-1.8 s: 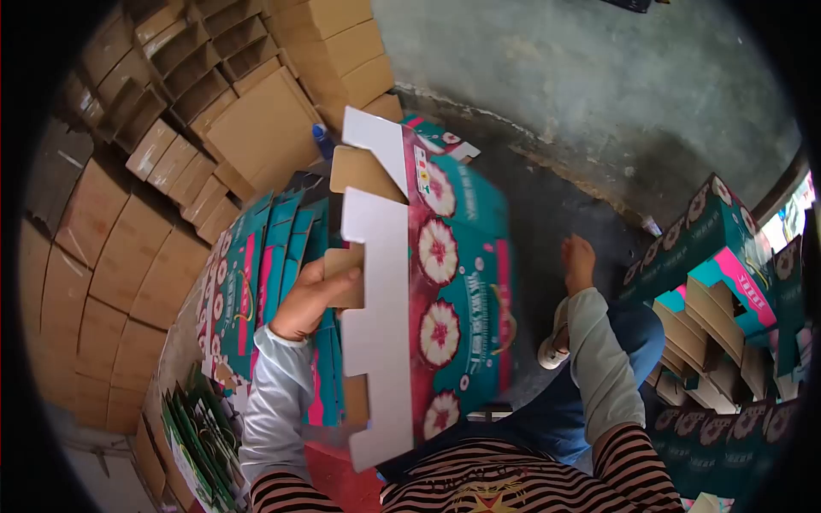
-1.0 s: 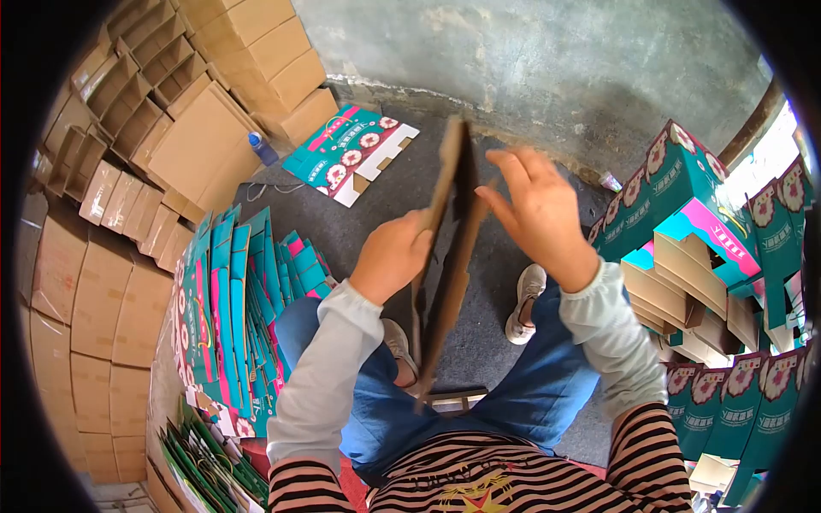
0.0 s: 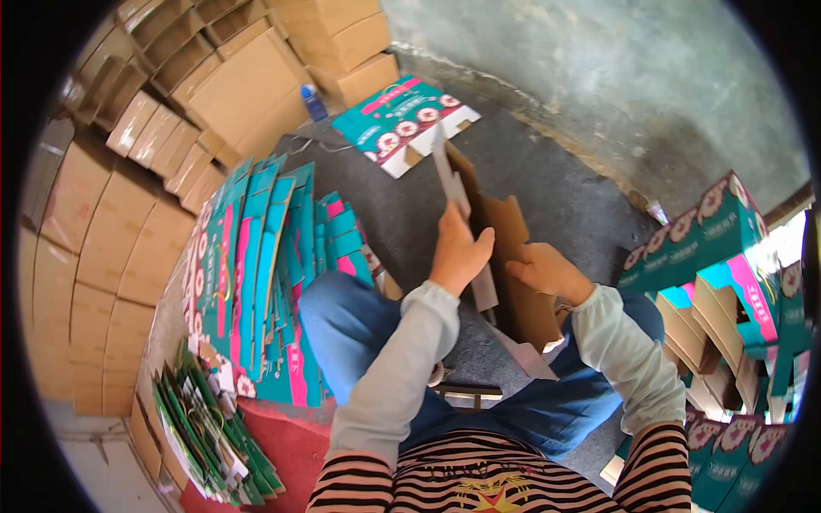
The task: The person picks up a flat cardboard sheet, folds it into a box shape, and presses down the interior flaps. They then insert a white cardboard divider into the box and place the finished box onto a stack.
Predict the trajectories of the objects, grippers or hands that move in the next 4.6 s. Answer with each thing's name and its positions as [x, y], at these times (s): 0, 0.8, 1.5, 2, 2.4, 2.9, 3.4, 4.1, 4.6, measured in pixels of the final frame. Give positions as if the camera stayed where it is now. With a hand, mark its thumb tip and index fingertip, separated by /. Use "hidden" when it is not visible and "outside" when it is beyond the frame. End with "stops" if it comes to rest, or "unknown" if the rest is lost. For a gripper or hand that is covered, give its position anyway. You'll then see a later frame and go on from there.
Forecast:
teal and pink printed cardboard box: [498, 256] [534, 225] [537, 253] [510, 266] [519, 257] [542, 250] [544, 262] [524, 241] [522, 237]
left hand: [487, 229]/[460, 203] [501, 242]/[515, 195] [517, 261]/[531, 223] [539, 252]/[532, 228] [522, 267]/[516, 254] [538, 304]/[521, 265] [550, 332]/[550, 303] [496, 304]/[496, 286] [511, 291]/[502, 256]
right hand: [508, 266]/[518, 269] [560, 208]/[563, 216] [571, 215]/[591, 190] [553, 355]/[542, 344] [549, 321]/[551, 308] [549, 303]/[552, 278] [549, 207]/[550, 208] [583, 216]/[583, 235] [563, 261]/[555, 216]

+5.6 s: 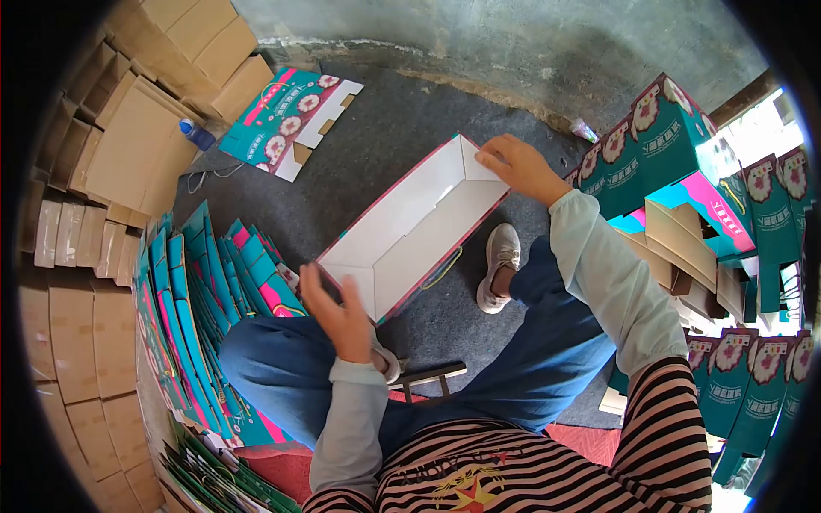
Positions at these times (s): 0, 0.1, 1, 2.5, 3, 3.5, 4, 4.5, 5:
teal and pink printed cardboard box: [413, 231] [413, 229] [375, 169] [420, 242] [418, 241] [426, 249] [424, 247] [416, 251] [413, 248]
left hand: [349, 276]/[318, 263] [314, 267]/[317, 264] [317, 291]/[302, 268] [350, 276]/[354, 273] [314, 239]/[336, 264] [357, 269]/[339, 254] [355, 263]/[331, 252] [352, 263]/[337, 251] [345, 279]/[347, 275]
right hand: [478, 162]/[484, 155] [482, 148]/[485, 155] [513, 133]/[489, 161] [485, 201]/[472, 193] [473, 157]/[478, 184] [478, 200]/[484, 194] [476, 206]/[473, 180] [461, 225]/[434, 187] [457, 227]/[437, 192]

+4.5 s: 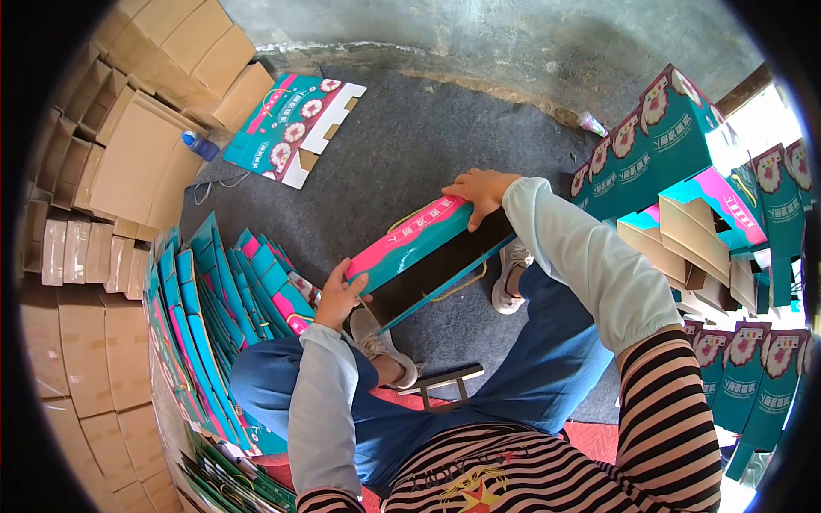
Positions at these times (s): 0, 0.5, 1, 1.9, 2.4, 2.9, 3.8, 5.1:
teal and pink printed cardboard box: [430, 256] [427, 254] [430, 252] [435, 252] [433, 252] [428, 242] [497, 187] [788, 182]
left hand: [365, 273]/[349, 260] [359, 289]/[360, 284] [390, 290]/[351, 262] [382, 287]/[352, 261] [382, 286]/[346, 261] [371, 282]/[353, 279] [436, 186]/[420, 174] [737, 168]/[742, 128]
right hand: [475, 228]/[445, 190] [470, 230]/[449, 195] [471, 228]/[450, 194] [496, 226]/[509, 197] [497, 227]/[507, 200] [486, 208]/[496, 196] [563, 195]/[572, 186] unknown

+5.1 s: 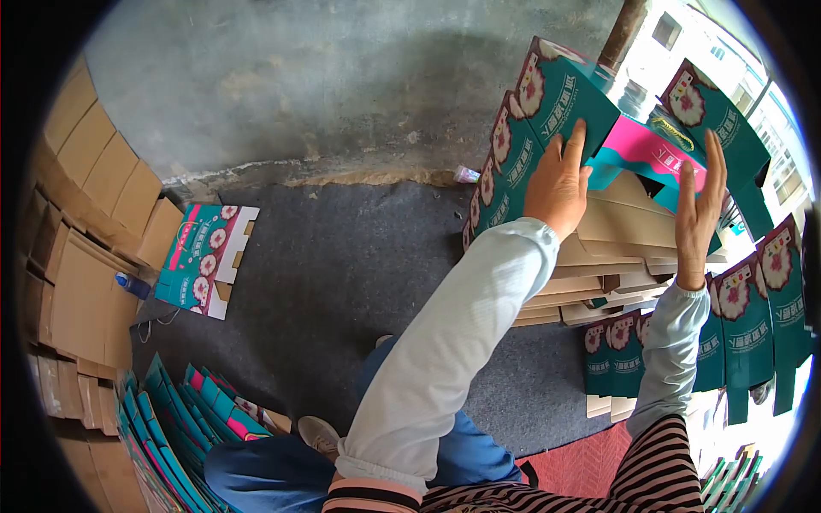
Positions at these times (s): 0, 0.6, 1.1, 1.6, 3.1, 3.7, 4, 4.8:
teal and pink printed cardboard box: [648, 147] [591, 144] [610, 146] stops
teal and pink printed cardboard box: [139, 455] [139, 455] [159, 484] [171, 473] [278, 355] [330, 351] [326, 353] [294, 364]
left hand: [584, 170]/[575, 124] [292, 443]/[264, 407] [177, 493]/[160, 494] [187, 493]/[176, 489] [315, 427]/[258, 401] [346, 383]/[302, 363] [333, 391]/[301, 364] [221, 416]/[216, 397]
right hand: [685, 160]/[706, 134] [633, 140]/[645, 117] [373, 302]/[351, 262] [292, 397]/[268, 379] [258, 367]/[282, 368] [292, 335]/[312, 343] [282, 336]/[298, 357] [319, 369]/[318, 357]

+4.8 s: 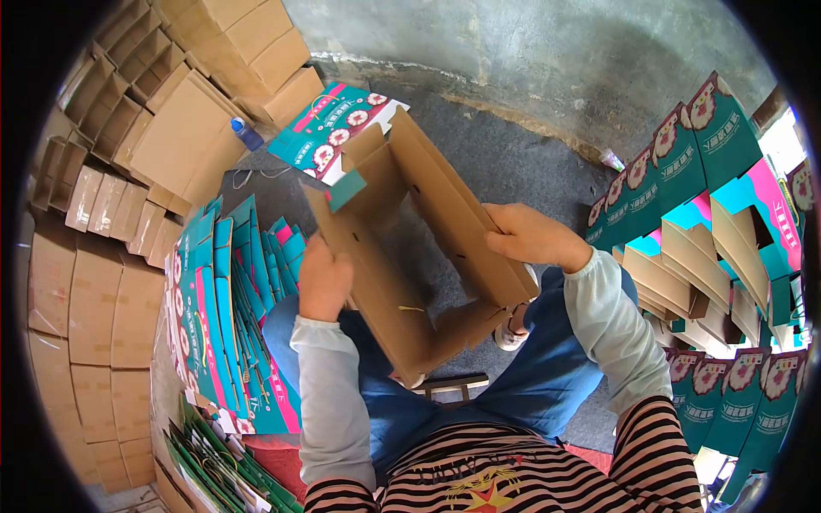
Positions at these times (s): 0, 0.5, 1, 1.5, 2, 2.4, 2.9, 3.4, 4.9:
teal and pink printed cardboard box: [417, 244] [428, 240] [456, 236] [468, 225] [486, 285] [502, 283] [457, 186] [364, 247] [453, 229]
left hand: [342, 249]/[344, 229] [352, 230]/[342, 223] [441, 241]/[431, 210] [451, 248]/[441, 212] [493, 287]/[488, 259] [523, 293]/[509, 270] [306, 212]/[329, 211] [289, 213]/[310, 198] [409, 272]/[406, 213]
right hand: [489, 235]/[486, 226] [495, 240]/[496, 231] [482, 204]/[472, 201] [495, 191]/[492, 182] [494, 165]/[529, 172] [534, 196]/[529, 195] [626, 146]/[602, 137] [525, 161]/[526, 159] [484, 180]/[481, 187]

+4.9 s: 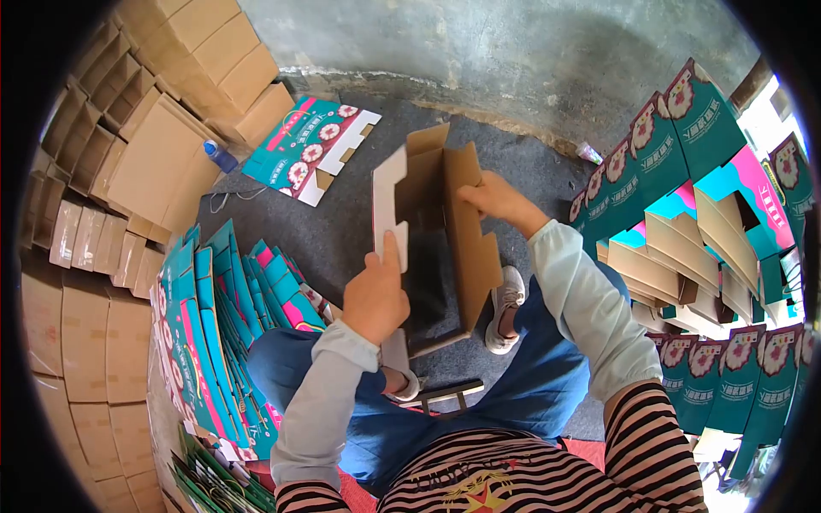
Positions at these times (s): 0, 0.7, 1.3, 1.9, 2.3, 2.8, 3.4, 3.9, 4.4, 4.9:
teal and pink printed cardboard box: [434, 244] [430, 265] [434, 264] [432, 273] [436, 265] [434, 266] [418, 248] [406, 239] stops
left hand: [393, 293]/[384, 233] [414, 291]/[400, 242] [420, 278]/[402, 260] [423, 329]/[410, 300] [432, 341]/[411, 306] [467, 359]/[456, 333] [408, 323]/[409, 297] [404, 290]/[383, 263] [416, 300]/[403, 273] [334, 283]/[315, 275]
right hand: [461, 191]/[458, 197] [473, 366]/[472, 351] [461, 340]/[462, 311] [460, 370]/[450, 351] [451, 308]/[450, 282] [444, 186]/[455, 191] [481, 211]/[486, 211] [462, 232]/[442, 184] [469, 256]/[446, 228] [466, 170]/[472, 167]

